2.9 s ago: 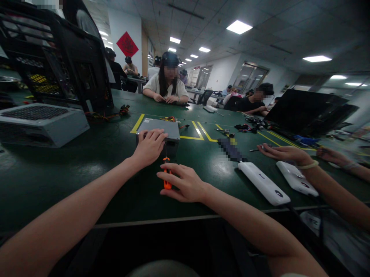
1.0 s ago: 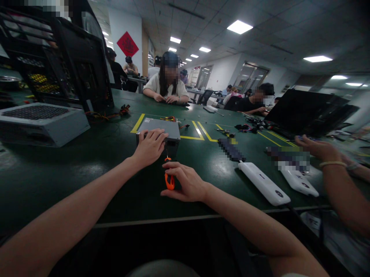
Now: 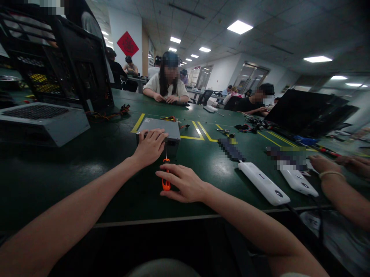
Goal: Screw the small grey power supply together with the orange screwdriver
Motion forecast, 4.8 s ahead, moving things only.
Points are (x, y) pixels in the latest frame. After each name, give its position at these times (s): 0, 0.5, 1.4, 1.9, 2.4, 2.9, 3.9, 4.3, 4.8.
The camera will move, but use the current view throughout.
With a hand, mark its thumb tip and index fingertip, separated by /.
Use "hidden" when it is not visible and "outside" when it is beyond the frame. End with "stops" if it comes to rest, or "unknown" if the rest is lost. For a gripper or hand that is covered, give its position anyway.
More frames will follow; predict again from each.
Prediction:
right hand: (162, 196)/(159, 175) (161, 197)/(158, 175) (160, 199)/(160, 176) (161, 198)/(162, 176) (161, 197)/(163, 177) (163, 194)/(162, 177) (161, 194)/(160, 177) (161, 194)/(160, 178) (171, 180)/(169, 171)

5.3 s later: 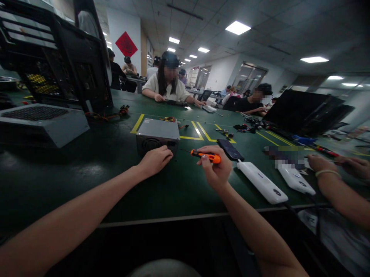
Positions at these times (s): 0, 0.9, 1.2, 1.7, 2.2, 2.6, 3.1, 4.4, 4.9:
orange screwdriver: (202, 155) (200, 155) (205, 154) (211, 154) (208, 155) (205, 157) (202, 159) (181, 177) (183, 174)
left hand: (171, 156)/(172, 157) (177, 162)/(176, 162) (176, 158)/(176, 159) (176, 156)/(176, 156) (176, 157)/(176, 157) (175, 156)/(176, 156) (173, 153)/(173, 156) (172, 150)/(174, 153) (175, 151)/(168, 161)
right hand: (203, 157)/(201, 153) (200, 156)/(198, 153) (207, 152)/(204, 151) (218, 149)/(213, 150) (212, 152)/(209, 151) (207, 155)/(205, 153) (201, 164)/(200, 157) (178, 190)/(177, 183) (179, 185)/(177, 179)

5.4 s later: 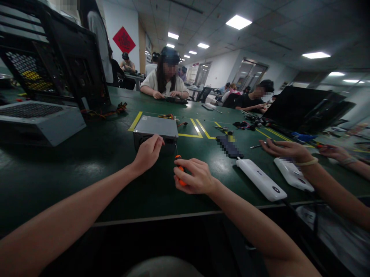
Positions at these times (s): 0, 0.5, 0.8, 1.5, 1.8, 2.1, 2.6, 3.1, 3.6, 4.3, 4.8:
left hand: (162, 139)/(163, 146) (160, 139)/(164, 131) stops
right hand: (177, 179)/(174, 173) (173, 182)/(172, 172) (174, 185)/(170, 172) (170, 190)/(171, 171) stops

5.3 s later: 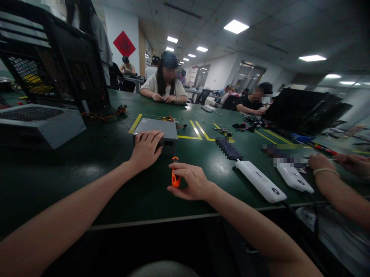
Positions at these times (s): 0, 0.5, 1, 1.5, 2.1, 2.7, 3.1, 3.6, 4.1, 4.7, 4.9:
right hand: (169, 190)/(171, 174) (169, 189)/(167, 174) (169, 189)/(168, 173) (166, 192)/(170, 175) (167, 193)/(171, 174) (169, 190)/(167, 173) (168, 190)/(164, 174) (167, 191)/(164, 176) (166, 192)/(167, 175) (165, 194)/(167, 175) (166, 190)/(162, 175)

